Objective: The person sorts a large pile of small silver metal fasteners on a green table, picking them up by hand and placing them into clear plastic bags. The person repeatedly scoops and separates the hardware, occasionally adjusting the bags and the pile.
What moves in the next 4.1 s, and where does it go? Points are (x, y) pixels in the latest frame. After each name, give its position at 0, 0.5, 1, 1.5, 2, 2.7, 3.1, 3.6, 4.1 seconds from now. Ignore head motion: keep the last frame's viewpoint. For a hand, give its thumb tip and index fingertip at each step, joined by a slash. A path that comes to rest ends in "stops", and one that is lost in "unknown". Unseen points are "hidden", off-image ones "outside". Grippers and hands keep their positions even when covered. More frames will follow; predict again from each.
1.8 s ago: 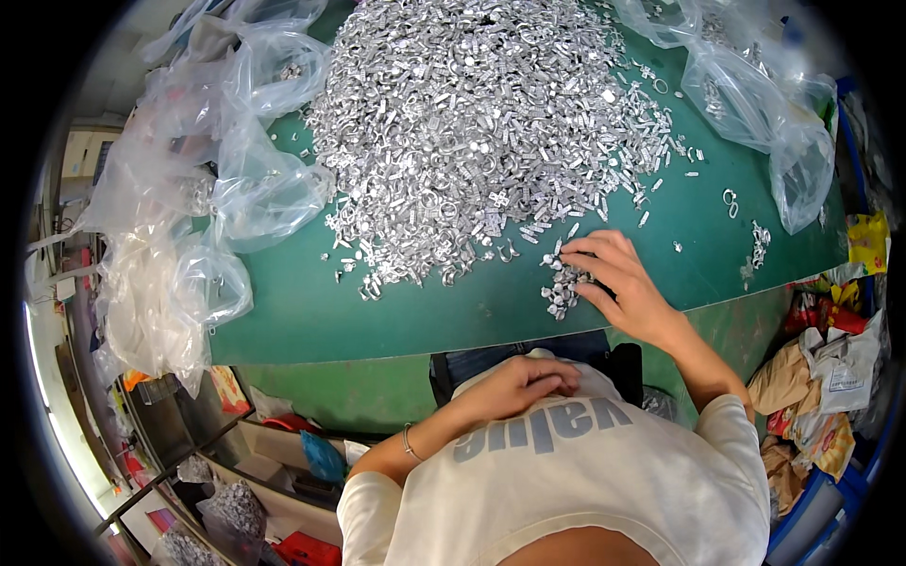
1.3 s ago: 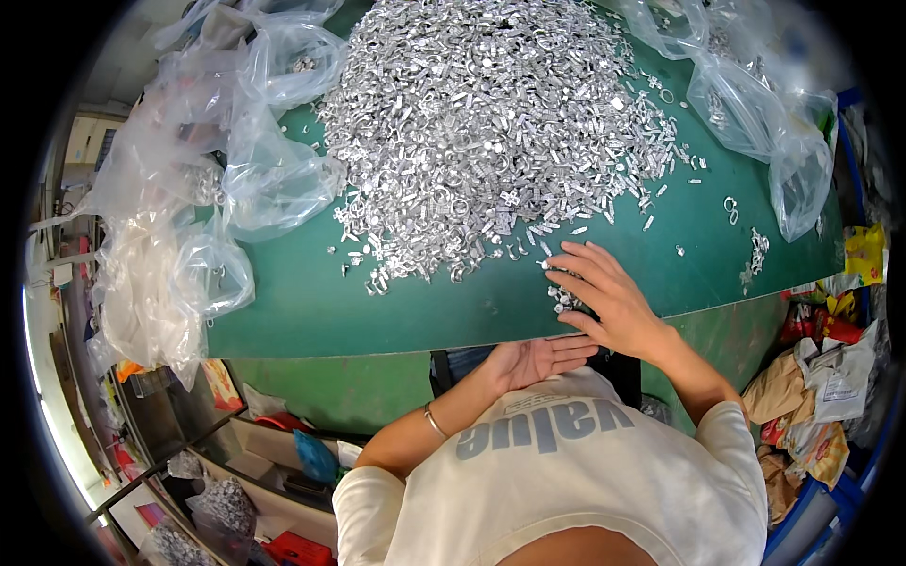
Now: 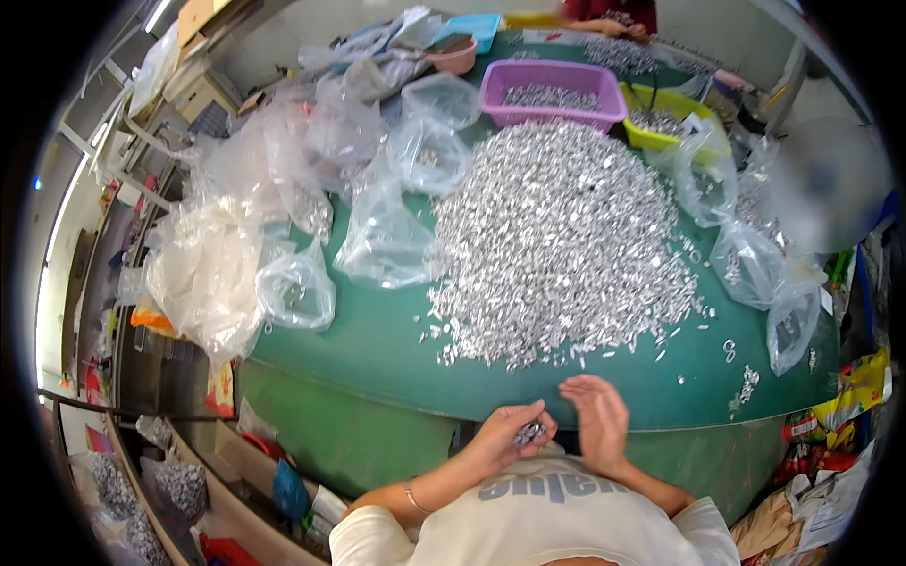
handful of small silver fasteners: (528, 433) (612, 359) (607, 342) (536, 271) (431, 163) hidden hidden hidden hidden
left hand: (538, 402)/(547, 427) (602, 353)/(609, 329) (585, 310)/(604, 302) (526, 249)/(540, 242) (423, 153)/(427, 148) (547, 368)/(562, 345) (552, 333)/(566, 309) (560, 312)/(555, 292) (564, 308)/(571, 297)
right hand: (598, 395)/(579, 376) (620, 333)/(595, 322) (624, 320)/(604, 323) (633, 321)/(625, 318) (637, 326)/(629, 324) (580, 371)/(578, 336) (570, 351)/(572, 312) (579, 343)/(583, 308) (590, 363)/(591, 328)

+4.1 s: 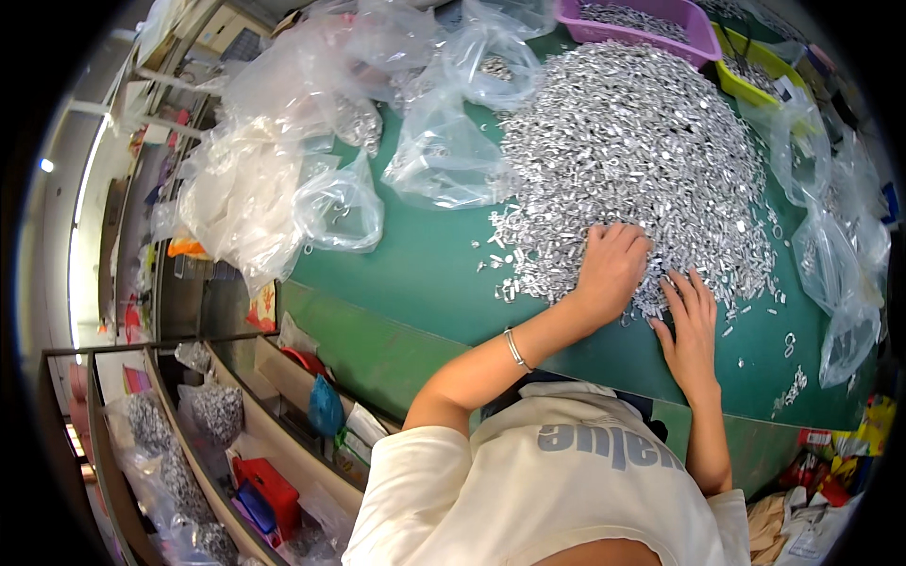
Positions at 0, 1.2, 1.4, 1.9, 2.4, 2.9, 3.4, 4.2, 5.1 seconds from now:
small bunch of silver rings: hidden (551, 262) (537, 254) (547, 249) (467, 216) hidden hidden hidden hidden
left hand: (640, 256)/(651, 246) (555, 249)/(563, 237) (556, 255)/(560, 243) (576, 242)/(573, 239) (458, 199)/(466, 187) (530, 258)/(535, 230) (522, 272)/(529, 248) (514, 206)/(511, 200) (462, 171)/(457, 172)
right hand: (656, 321)/(665, 284) (626, 288)/(631, 269) (591, 248)/(605, 239) (617, 280)/(623, 275) (608, 297)/(605, 292) (583, 310)/(580, 279) (598, 318)/(596, 303) (618, 311)/(617, 301) (623, 312)/(621, 303)

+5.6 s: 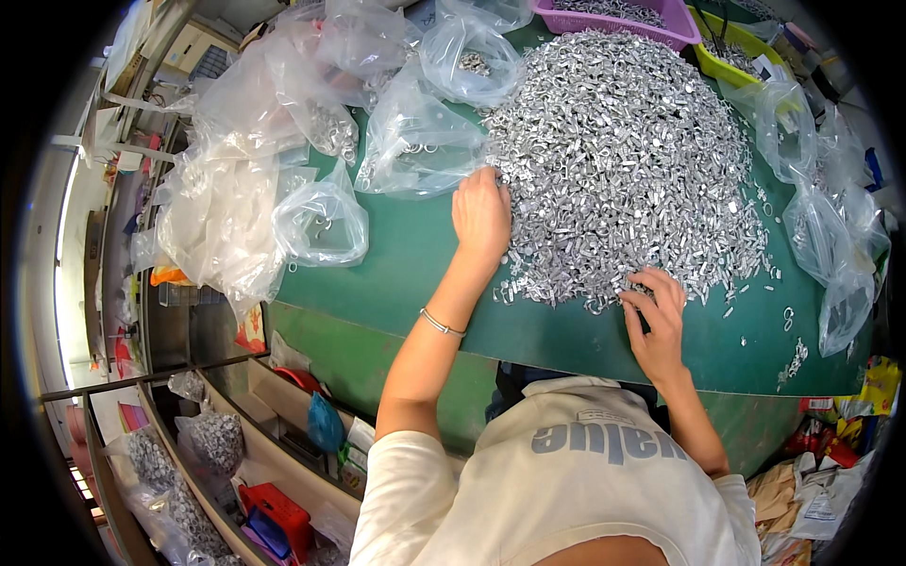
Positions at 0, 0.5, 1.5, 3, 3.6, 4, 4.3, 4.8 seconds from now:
clear plastic bag of metal rings: (418, 143) (418, 143) (418, 143) (412, 153) (410, 154) (410, 154) (410, 152) (403, 159)
left hand: (501, 188)/(493, 169) (491, 185)/(489, 176) (468, 165)/(468, 164) (427, 151)/(418, 142) (444, 200)/(433, 181) (436, 196)/(418, 180) (413, 172)/(400, 149) (427, 177)/(424, 172)
right hand: (627, 305)/(625, 296) (627, 305)/(626, 297) (627, 305)/(626, 298) (646, 296)/(645, 289) (648, 295)/(647, 289) (634, 302)/(632, 295) stops

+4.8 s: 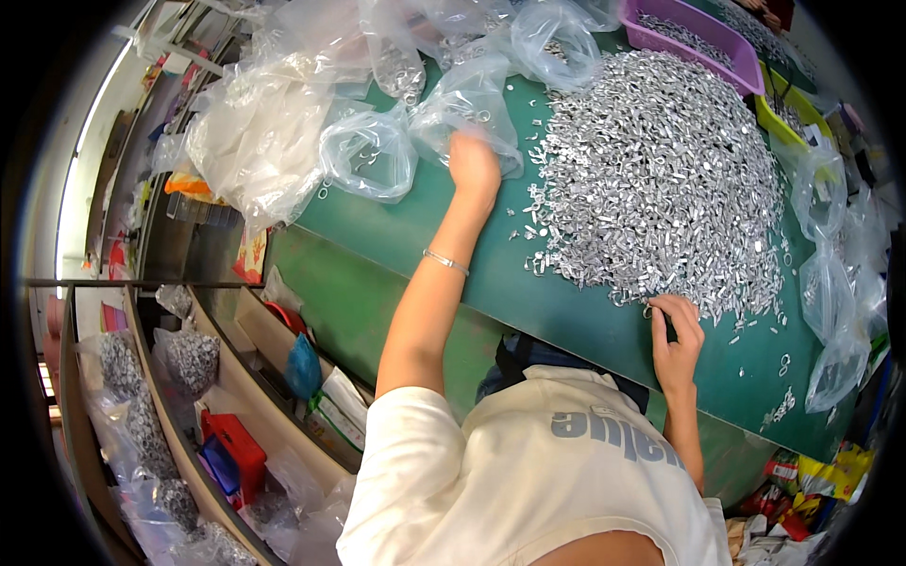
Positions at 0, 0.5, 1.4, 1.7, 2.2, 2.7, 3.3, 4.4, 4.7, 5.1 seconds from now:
silver metal ring: hidden hidden hidden (631, 322) (817, 420) (826, 413) (826, 413) hidden hidden hidden
left hand: (483, 141)/(481, 135) (476, 157)/(473, 134) (474, 163)/(464, 176) (612, 309)/(616, 313) (671, 325)/(685, 306) (650, 270)/(663, 256) (678, 312)/(689, 292) (516, 201)/(505, 168) (610, 295)/(626, 264) (572, 278)/(596, 252)
right hand: (655, 310)/(654, 303) (658, 307)/(654, 301) (644, 314)/(644, 307) (631, 336)/(639, 316) (810, 418)/(812, 415) (819, 419)/(822, 417) (765, 355)/(770, 356) (692, 341)/(701, 324) (630, 299)/(639, 257) (661, 328)/(664, 299)

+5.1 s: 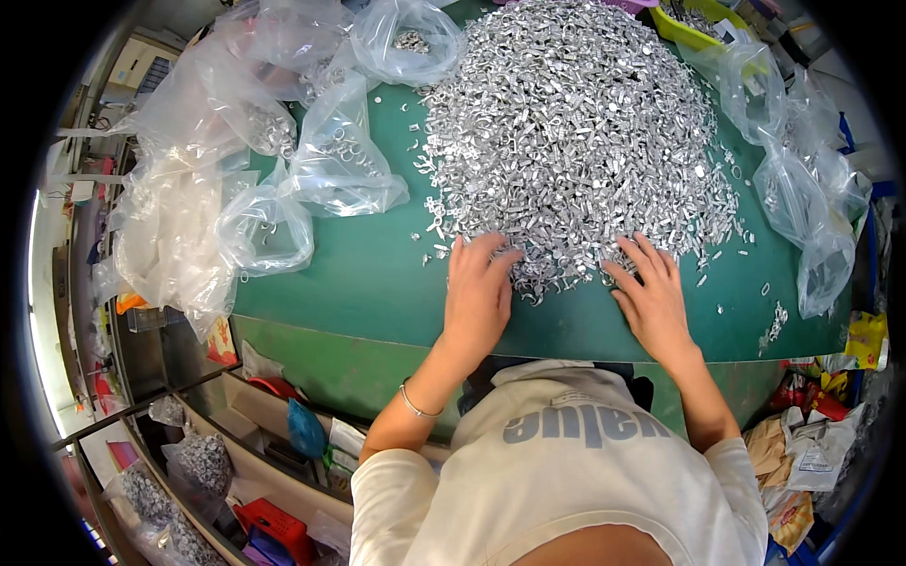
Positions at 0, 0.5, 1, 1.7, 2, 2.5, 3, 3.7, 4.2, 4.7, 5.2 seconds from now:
left hand: (504, 277)/(518, 244) (548, 311)/(558, 279) (489, 253)/(481, 230) (481, 246)/(476, 231) (474, 254)/(475, 239) (499, 283)/(501, 262) (520, 308)/(522, 283) (532, 326)/(537, 302) (545, 328)/(550, 298) (560, 333)/(562, 298) (559, 338)/(567, 314)
right hand: (617, 293)/(610, 264) (613, 286)/(609, 263) (589, 303)/(583, 286) (579, 300)/(576, 288) (559, 317)/(549, 300) (603, 287)/(598, 278) (564, 294)/(563, 279) (569, 327)/(567, 315) (575, 320)/(570, 298) (595, 317)/(594, 295) (612, 313)/(610, 299)

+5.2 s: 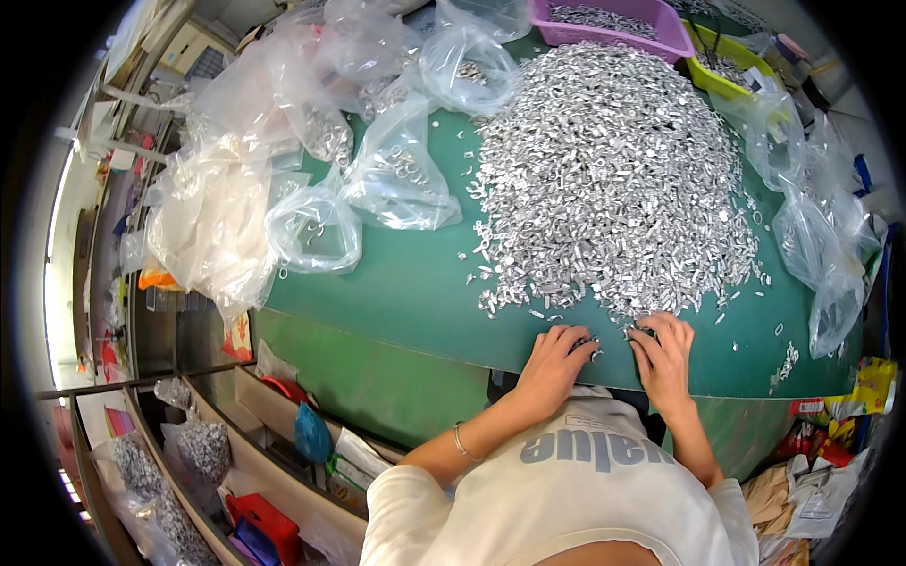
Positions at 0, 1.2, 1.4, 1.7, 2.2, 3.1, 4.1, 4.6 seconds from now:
left hand: (586, 364)/(596, 342) (574, 348)/(587, 333) (577, 351)/(589, 336) (556, 309)/(560, 290) (408, 212)/(375, 223) (392, 188)/(390, 195) (460, 65)/(479, 37) (452, 79)/(463, 62)
right hand: (637, 344)/(637, 330) (621, 351)/(623, 336) (627, 347)/(629, 337) (638, 347)/(641, 339) (652, 344)/(651, 336) (660, 336)/(659, 330) (685, 323)/(686, 316) (687, 317)/(689, 312)

